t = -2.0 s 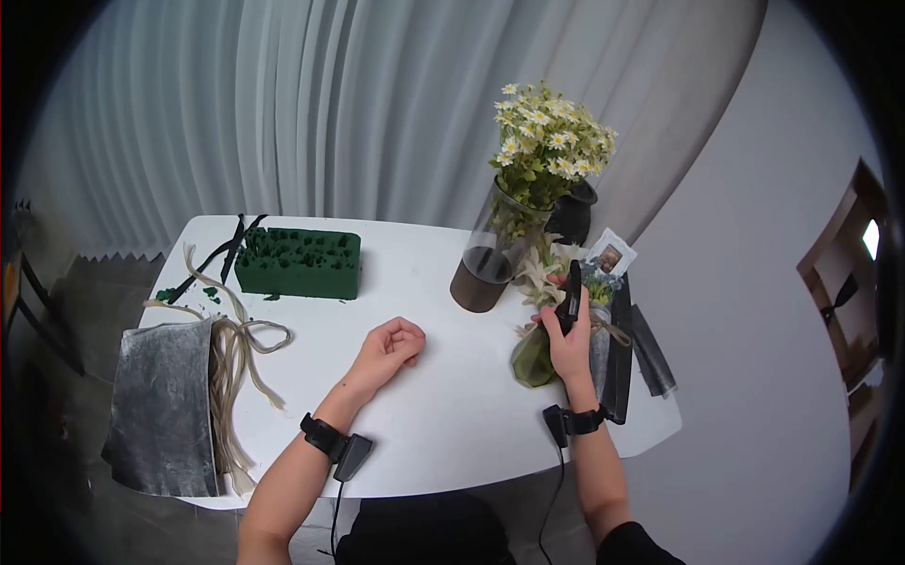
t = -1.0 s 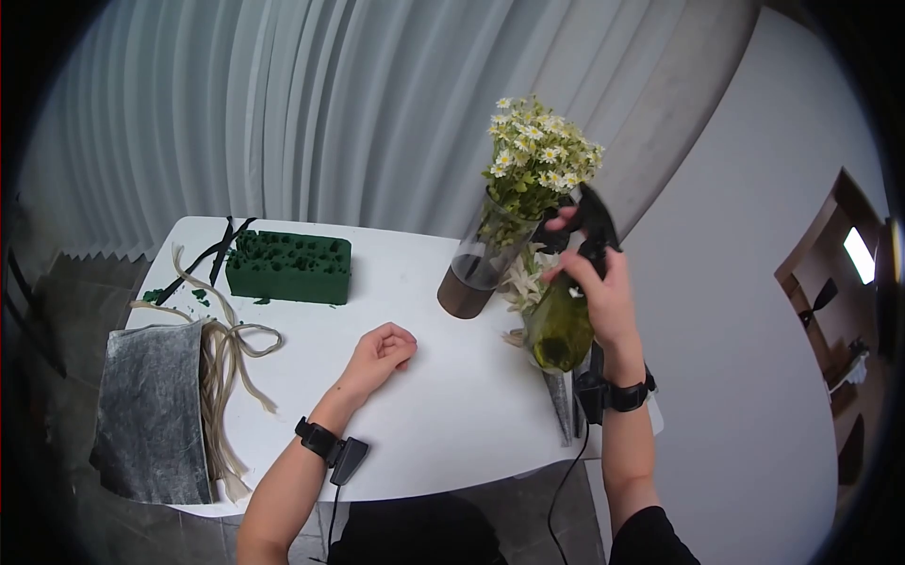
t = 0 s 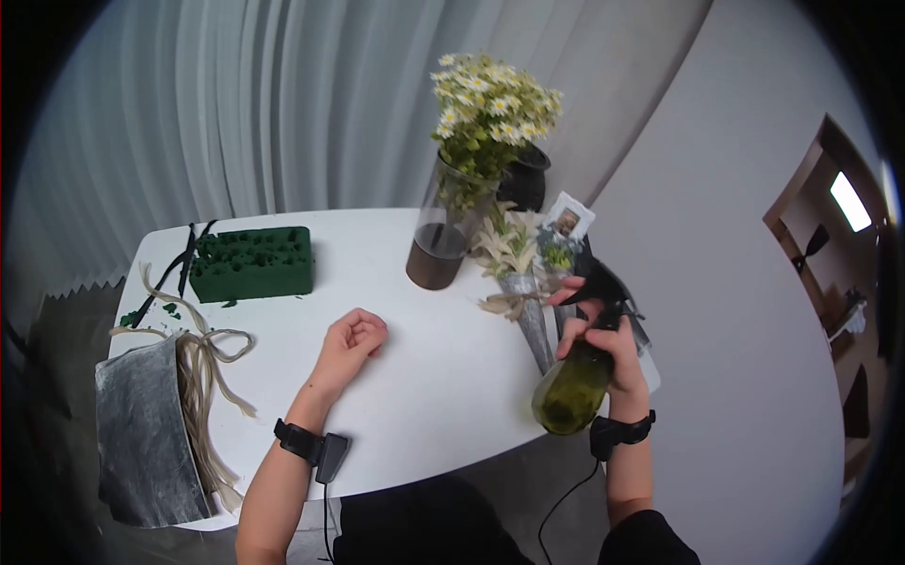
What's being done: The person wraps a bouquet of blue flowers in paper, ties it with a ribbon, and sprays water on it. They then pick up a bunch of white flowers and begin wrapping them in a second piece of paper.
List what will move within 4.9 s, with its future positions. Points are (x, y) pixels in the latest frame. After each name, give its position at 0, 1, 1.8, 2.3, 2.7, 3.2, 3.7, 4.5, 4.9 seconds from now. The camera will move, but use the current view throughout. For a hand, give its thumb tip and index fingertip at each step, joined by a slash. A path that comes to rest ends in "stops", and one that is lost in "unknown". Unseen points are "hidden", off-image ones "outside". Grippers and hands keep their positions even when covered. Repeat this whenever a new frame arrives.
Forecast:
green spray bottle with black trigger: (580, 376) (638, 356) (633, 353) stops
bunch of white daisies: (481, 141) (481, 141) (481, 141) (481, 141) (481, 141) (481, 141) (481, 141) (475, 129) (529, 69)
left hand: (385, 334)/(384, 332) (393, 339)/(391, 338) (393, 341)/(392, 340) stops
right hand: (592, 336)/(568, 283) (661, 327)/(677, 313) (657, 326)/(669, 312) (656, 326)/(671, 312) (656, 351)/(699, 332) (594, 307)/(616, 262) (463, 171)/(500, 143) (456, 147)/(472, 128) (512, 81)/(529, 62)

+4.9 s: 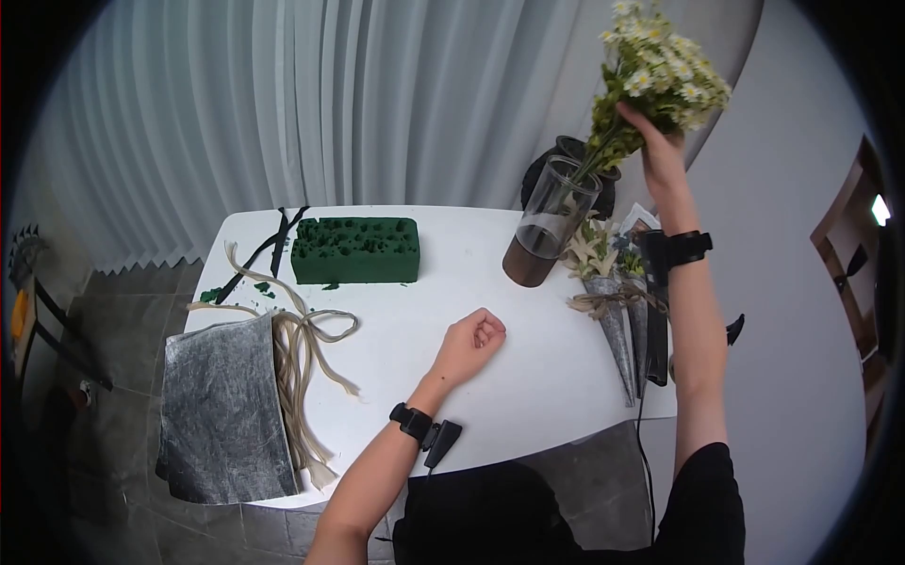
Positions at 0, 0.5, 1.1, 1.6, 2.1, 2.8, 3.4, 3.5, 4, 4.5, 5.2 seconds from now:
bunch of white daisies: (636, 102) (706, 118) (503, 241) (483, 283) (482, 280) (485, 278) (489, 284) (490, 281) (502, 291) (511, 292) (522, 286)
left hand: (500, 336)/(499, 335) (499, 333)/(498, 334) (459, 289)/(507, 312) (508, 326)/(493, 297) (505, 326)/(491, 299) (502, 318)/(490, 302) (501, 324)/(479, 289) (502, 324)/(480, 288) (481, 317)/(467, 285) (472, 318)/(468, 295) (470, 310)/(472, 313)
right hand: (624, 110)/(633, 93) (735, 94)/(719, 75) (502, 223)/(489, 228) (482, 268)/(474, 268) (516, 296)/(494, 285) (506, 308)/(491, 318) (499, 347)/(487, 298) (499, 345)/(487, 299) (496, 341)/(487, 315) (503, 339)/(492, 315) (508, 328)/(502, 319)

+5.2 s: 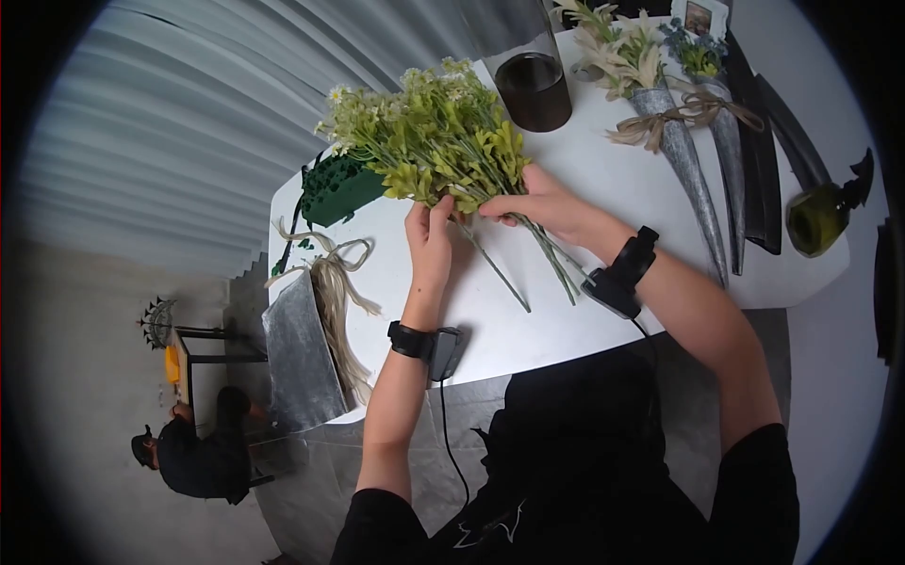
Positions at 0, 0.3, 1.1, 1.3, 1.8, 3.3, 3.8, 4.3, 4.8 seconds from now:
bunch of white daisies: (474, 153) (475, 138) (475, 127) (478, 126) (476, 127) (474, 130) (460, 148) (456, 153) (465, 157)
single white daisy stem: (409, 177) (405, 178) (231, 155) (238, 134) (290, 98) (300, 84) stops
left hand: (445, 198)/(454, 198) (441, 195)/(454, 197) (271, 134)/(283, 139) (276, 118)/(286, 129) (328, 98)/(324, 108) (343, 127)/(318, 117) (385, 171)/(394, 168) (460, 207)/(441, 173) (444, 215)/(448, 185)
right hand: (483, 209)/(480, 197) (486, 197)/(487, 194) (489, 187)/(486, 187) (489, 184)/(486, 185) (488, 185)/(484, 188) (485, 189)/(481, 188) (475, 210)/(474, 197) (463, 240)/(453, 208) (462, 231)/(462, 215)

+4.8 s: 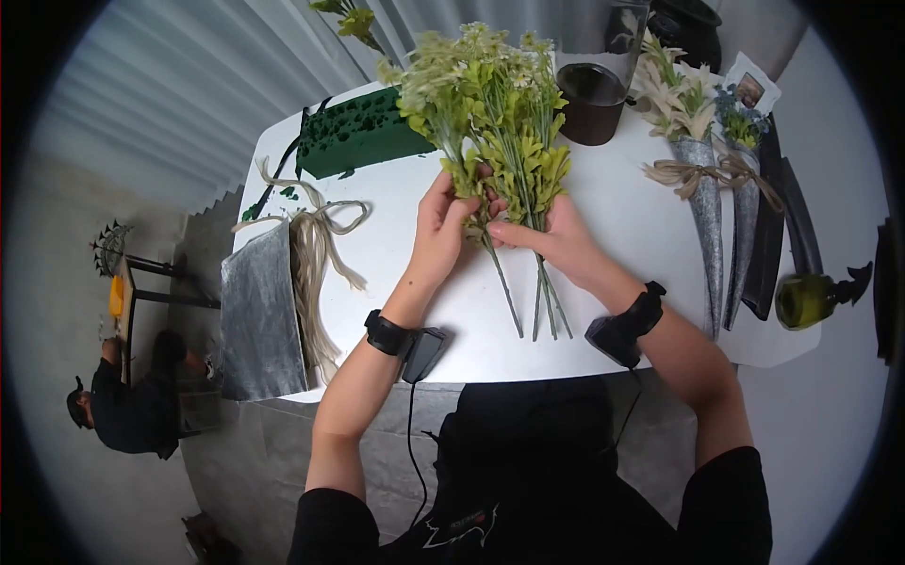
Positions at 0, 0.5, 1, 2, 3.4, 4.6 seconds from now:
bunch of white daisies: (519, 148) (534, 144) (535, 143) stops
single white daisy stem: (464, 177) (457, 171) (480, 176) (232, 108) (330, 36) (320, 48)
left hand: (472, 201)/(484, 171) (453, 190)/(471, 177) (457, 189)/(471, 177) (250, 102)/(247, 95) (341, 51)/(339, 54) (331, 82)/(319, 67)
right hand: (495, 226)/(495, 207) (515, 206)/(513, 194) (518, 231)/(504, 189) (519, 206)/(519, 206) stops

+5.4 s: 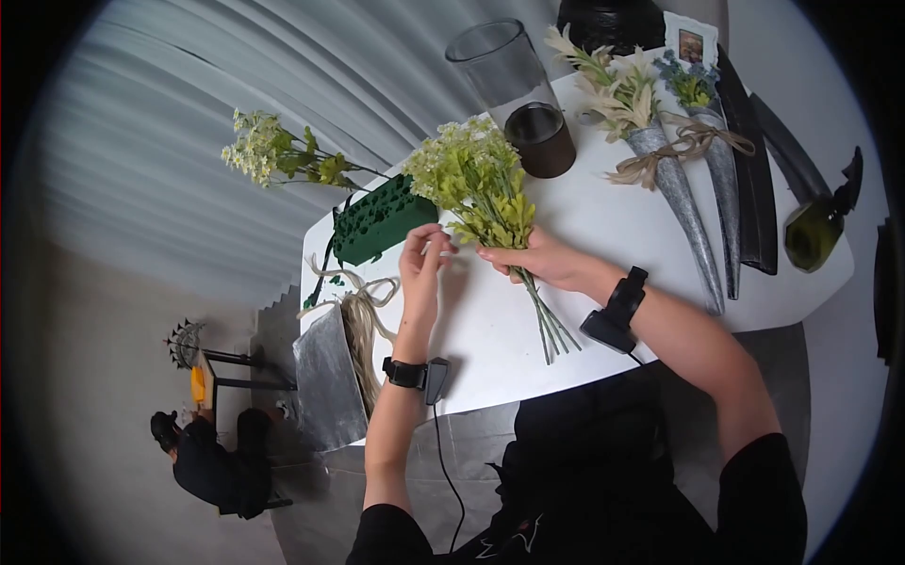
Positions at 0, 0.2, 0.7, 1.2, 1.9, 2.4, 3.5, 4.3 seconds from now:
bunch of white daisies: (485, 195) (482, 197) (481, 200) (481, 196) (483, 195) (482, 196) (484, 214) (493, 222)
single white daisy stem: (322, 160) (322, 160) (322, 160) (323, 147) (347, 120) (342, 141) stops
left hand: (440, 237)/(440, 228) (449, 240)/(451, 230) (373, 207)/(357, 200) (351, 152)/(356, 152) (369, 134)/(372, 141) (380, 174)/(360, 159) (481, 251)/(480, 242) (455, 256)/(475, 244)
right hand: (482, 255)/(485, 256) (482, 255)/(482, 255) (483, 256)/(479, 254) (483, 254)/(479, 254) (480, 252)/(483, 253) (480, 254)/(485, 256) (480, 273)/(477, 267) (485, 280)/(476, 266)

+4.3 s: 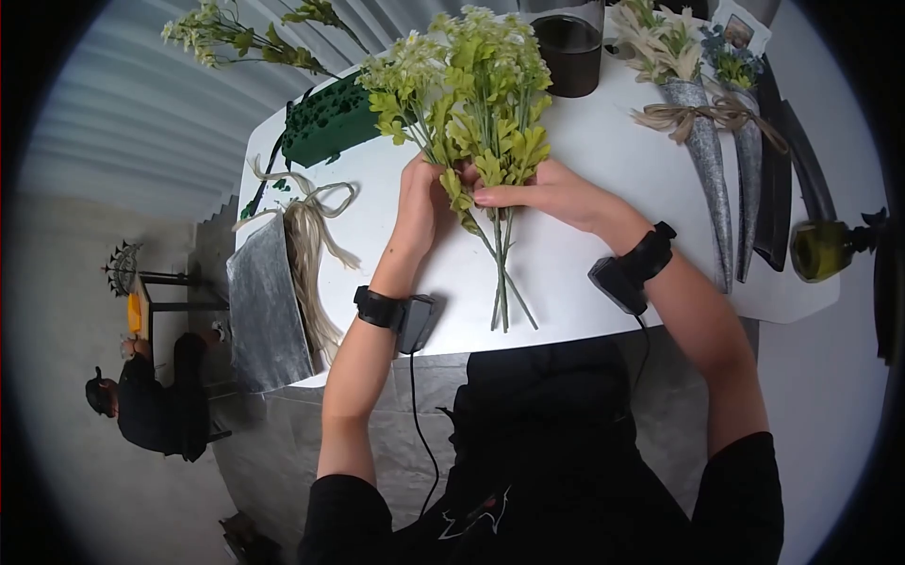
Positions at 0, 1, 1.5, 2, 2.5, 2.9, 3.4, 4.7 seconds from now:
bunch of white daisies: (502, 127) (504, 116) (502, 117) (496, 115) (495, 117) (511, 104) (512, 101) (518, 103)
single white daisy stem: (441, 162) (397, 170) (386, 175) (376, 179) (353, 182) (312, 177) (252, 163) (285, 37)
left hand: (440, 163)/(465, 153) (385, 159)/(410, 178) (370, 163)/(404, 174) (361, 165)/(389, 172) (328, 173)/(355, 166) (284, 183)/(311, 166) (238, 163)/(264, 160) (320, 30)/(309, 37)
right hand: (481, 198)/(468, 179) (488, 186)/(482, 184) (489, 184)/(481, 184) (490, 181)/(487, 182) (491, 179)/(490, 181) (495, 157)/(498, 164) stops

